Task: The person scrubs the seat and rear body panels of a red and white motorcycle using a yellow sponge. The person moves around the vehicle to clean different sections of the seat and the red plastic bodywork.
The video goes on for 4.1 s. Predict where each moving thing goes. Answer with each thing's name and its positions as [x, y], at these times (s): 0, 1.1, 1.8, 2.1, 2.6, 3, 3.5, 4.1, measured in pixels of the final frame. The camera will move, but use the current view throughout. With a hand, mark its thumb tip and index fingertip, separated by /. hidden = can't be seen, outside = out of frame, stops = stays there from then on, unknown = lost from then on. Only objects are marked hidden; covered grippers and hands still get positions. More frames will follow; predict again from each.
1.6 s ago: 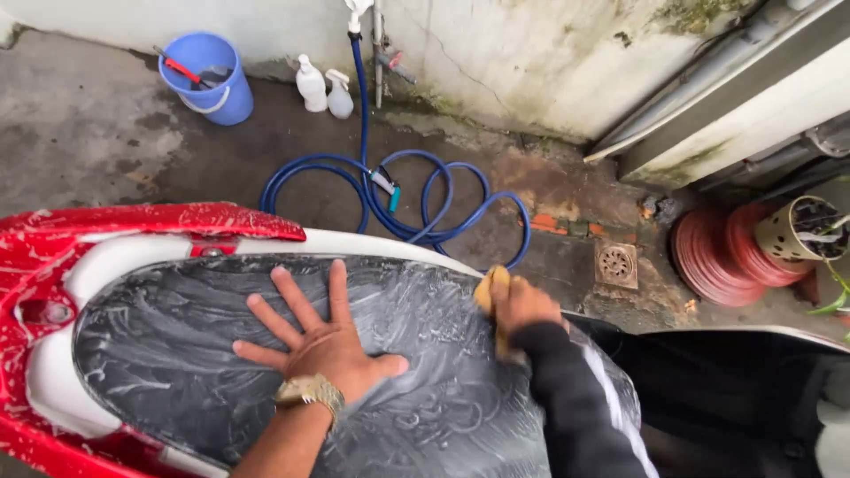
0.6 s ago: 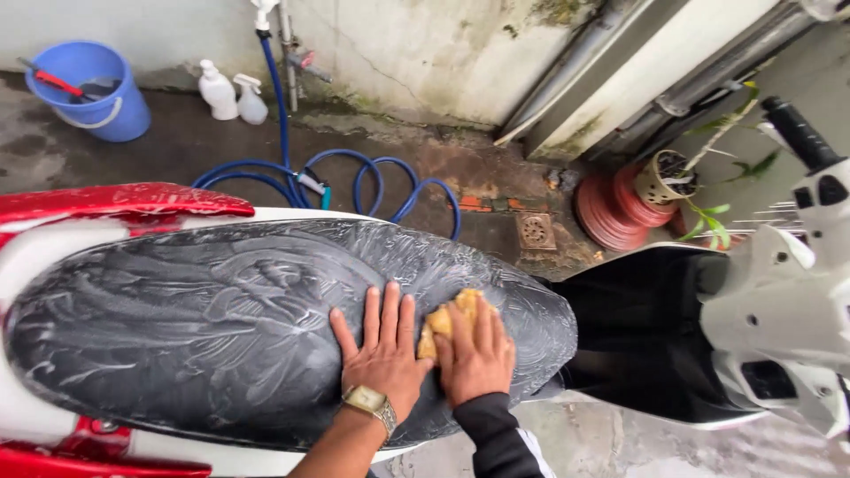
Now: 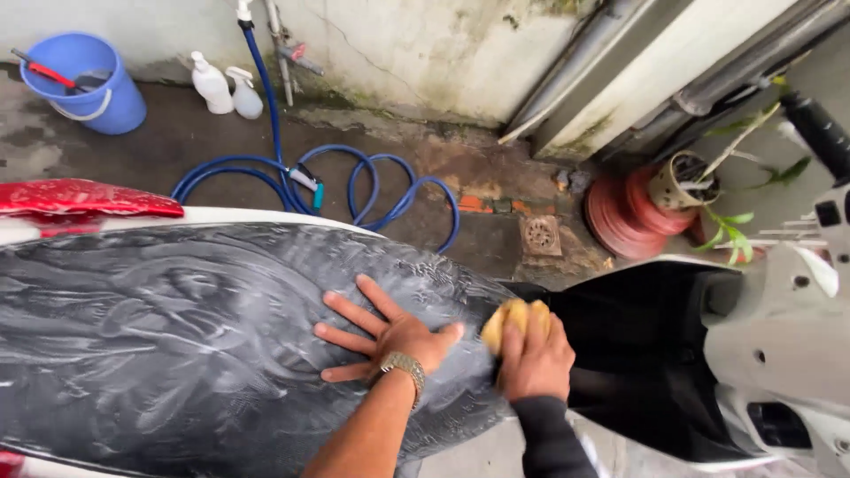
yellow sponge: [514, 327] [452, 285] [511, 330] [485, 321] [531, 314] [523, 353] [480, 409] [482, 406]
left hand: [461, 326]/[351, 280] [468, 325]/[351, 283] [474, 321]/[352, 282] [470, 317]/[356, 280] [480, 333]/[363, 270] [482, 347]/[366, 282] [486, 335]/[374, 271] [481, 334]/[375, 273]
right hand: [508, 322]/[526, 303] [449, 266]/[451, 271] [512, 322]/[515, 309] [478, 316]/[485, 297] [521, 309]/[530, 290] [518, 354]/[548, 330] [495, 415]/[505, 420] [518, 406]/[527, 409]

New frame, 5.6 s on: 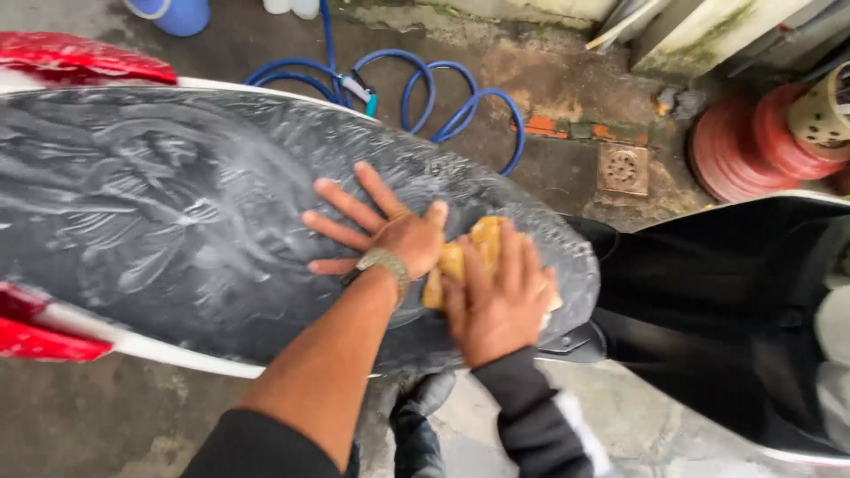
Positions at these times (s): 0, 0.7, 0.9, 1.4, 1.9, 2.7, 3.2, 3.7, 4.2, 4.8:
yellow sponge: [478, 266] [377, 301] [376, 270] [348, 235] [307, 239] [265, 188] [123, 263] outside outside outside
left hand: [432, 196]/[354, 163] [285, 307]/[228, 199] [276, 299]/[214, 212] [220, 289]/[208, 239] [213, 288]/[176, 230] [150, 277]/[104, 225] outside outside outside outside
right hand: [451, 264]/[465, 230] [363, 306]/[377, 273] [340, 286]/[358, 249] [326, 248]/[342, 203] [283, 257]/[293, 198] [246, 220]/[246, 160] [107, 315]/[81, 250] [25, 278]/outside outside outside/[58, 109]

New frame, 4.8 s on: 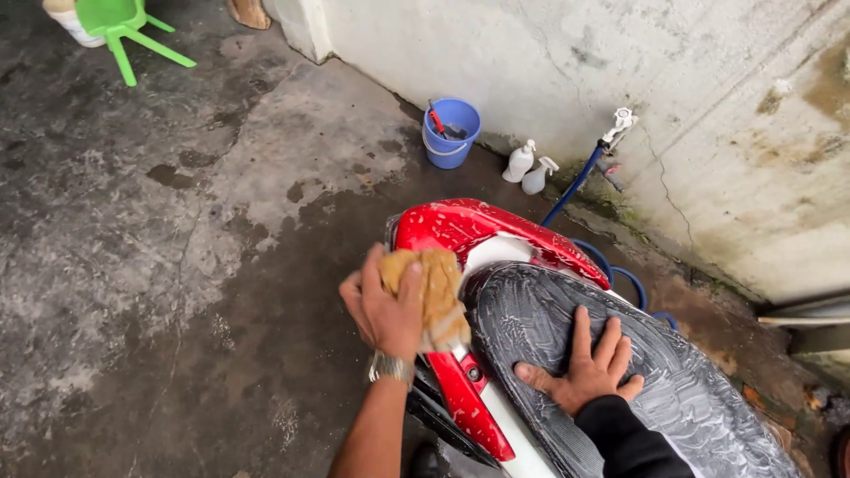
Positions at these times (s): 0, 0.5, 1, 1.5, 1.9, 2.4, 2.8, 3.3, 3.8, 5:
yellow sponge: [425, 292] [432, 243] [462, 226] [417, 250] [431, 318] [467, 399] [484, 425] [481, 401] [464, 384] [584, 377]
left hand: [415, 269]/[374, 248] [443, 209]/[408, 189] [486, 204]/[457, 166] [437, 228]/[390, 206] [430, 291]/[386, 288] [457, 374]/[424, 371] [463, 409]/[452, 396] [463, 398]/[431, 398] [459, 366]/[419, 359] [604, 358]/[622, 319]
right hand: [514, 366]/[582, 308] [514, 368]/[581, 311] [512, 368]/[579, 312] [509, 369]/[582, 310] [513, 369]/[583, 310] [538, 410]/[585, 321] [615, 442]/[685, 393] [615, 443]/[685, 394] [618, 447]/[687, 395] [597, 451]/[676, 389]

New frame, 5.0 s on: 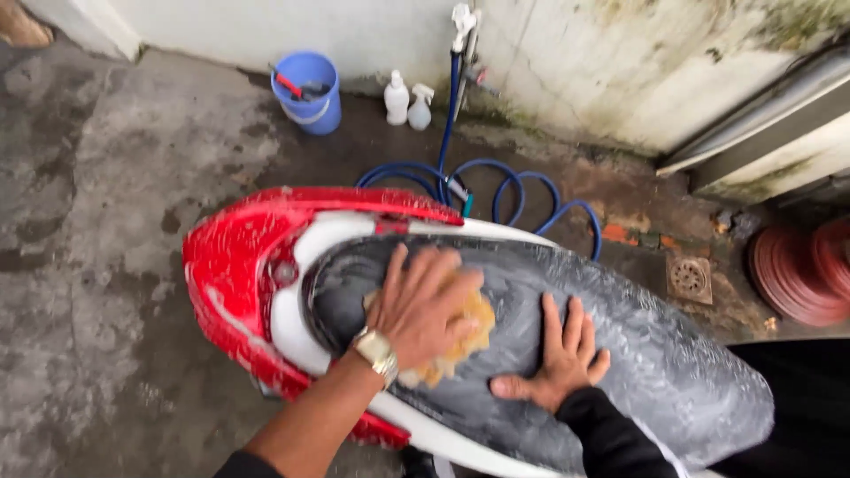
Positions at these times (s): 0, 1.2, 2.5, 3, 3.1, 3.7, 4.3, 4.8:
yellow sponge: [445, 332] [453, 349] [382, 272] [416, 292] [404, 281] [363, 283] [466, 393] [454, 385]
left hand: [461, 303]/[464, 258] [482, 321]/[455, 263] [383, 245]/[355, 224] [429, 277]/[404, 241] [410, 268]/[382, 242] [351, 273]/[318, 255] [444, 384]/[388, 379] [442, 390]/[387, 397]
right hand: [491, 388]/[551, 296] [488, 381]/[554, 289] [492, 383]/[551, 294] [493, 386]/[548, 296] [493, 386]/[548, 296] [493, 383]/[551, 294] [504, 373]/[554, 293] [506, 364]/[557, 291]

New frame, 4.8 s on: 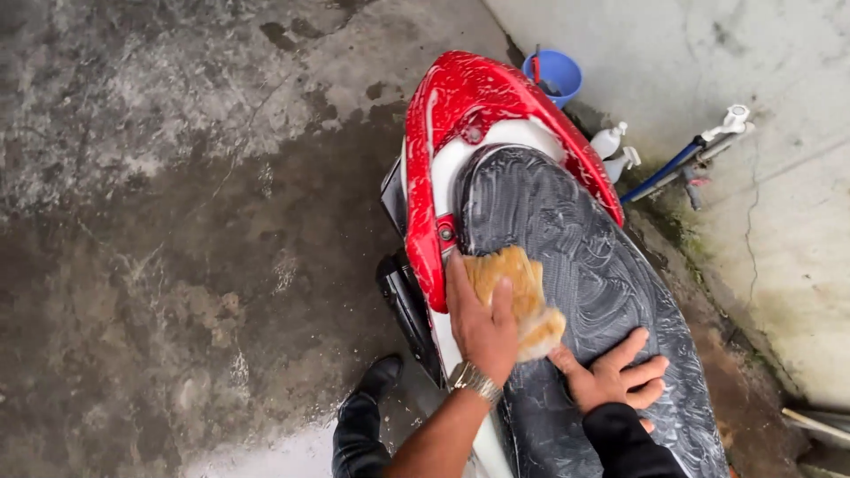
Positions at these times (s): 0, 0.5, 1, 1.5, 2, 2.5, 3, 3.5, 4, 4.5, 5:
yellow sponge: [513, 299] [515, 324] [515, 242] [516, 195] [587, 259] [594, 227] [613, 290] [643, 333] [642, 301] [618, 275] [600, 272]
left hand: [504, 291]/[456, 262] [509, 300]/[455, 267] [524, 234]/[470, 189] [535, 180]/[511, 146] [610, 250]/[613, 199] [576, 175]/[549, 152] [568, 224]/[556, 144] [567, 244]/[552, 149] [561, 242]/[552, 149] [562, 240]/[553, 150] [561, 234]/[553, 152]
right hand: [554, 338]/[643, 337] [559, 334]/[648, 330] [546, 358]/[637, 349] [543, 346]/[642, 336] [539, 354]/[641, 342] [577, 223]/[614, 221] [608, 277]/[647, 294] [640, 328]/[670, 343] [639, 285]/[667, 303] [612, 256]/[644, 268] [583, 257]/[623, 256]

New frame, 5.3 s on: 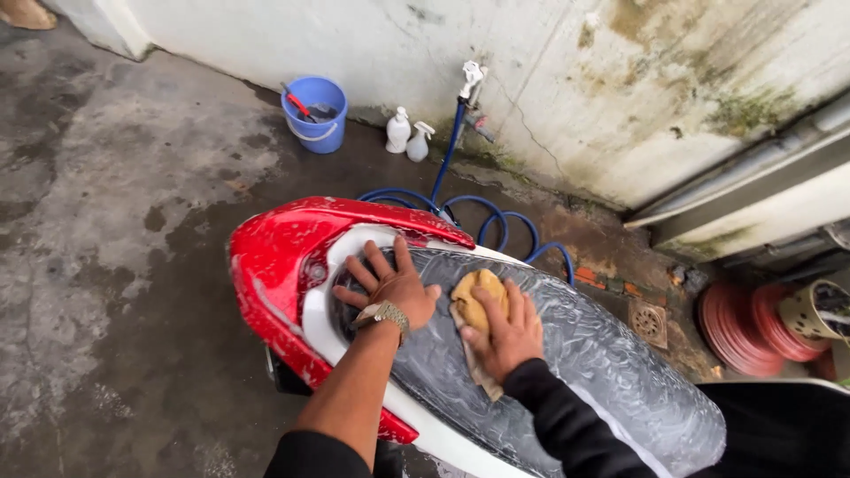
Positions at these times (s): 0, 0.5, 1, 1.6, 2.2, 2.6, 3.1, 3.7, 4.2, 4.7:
yellow sponge: [477, 308] [464, 333] [430, 277] [495, 299] [528, 285] [564, 312] [562, 304] [571, 301] [620, 336] [632, 379]
left hand: [434, 287]/[396, 237] [412, 293]/[367, 246] [352, 247]/[358, 243] [375, 252]/[355, 246] [537, 343]/[473, 294] [550, 357]/[474, 292] [551, 359]/[468, 288] [549, 360]/[463, 290] [554, 362]/[463, 290] [555, 348]/[472, 290]
right hand: [465, 313]/[480, 279] [439, 352]/[456, 313] [408, 293]/[429, 258] [466, 306]/[492, 280] [523, 288]/[536, 269] [560, 310]/[569, 283] [561, 303]/[578, 284] [576, 289]/[588, 285] [627, 324]/[623, 320] [639, 369]/[655, 352]

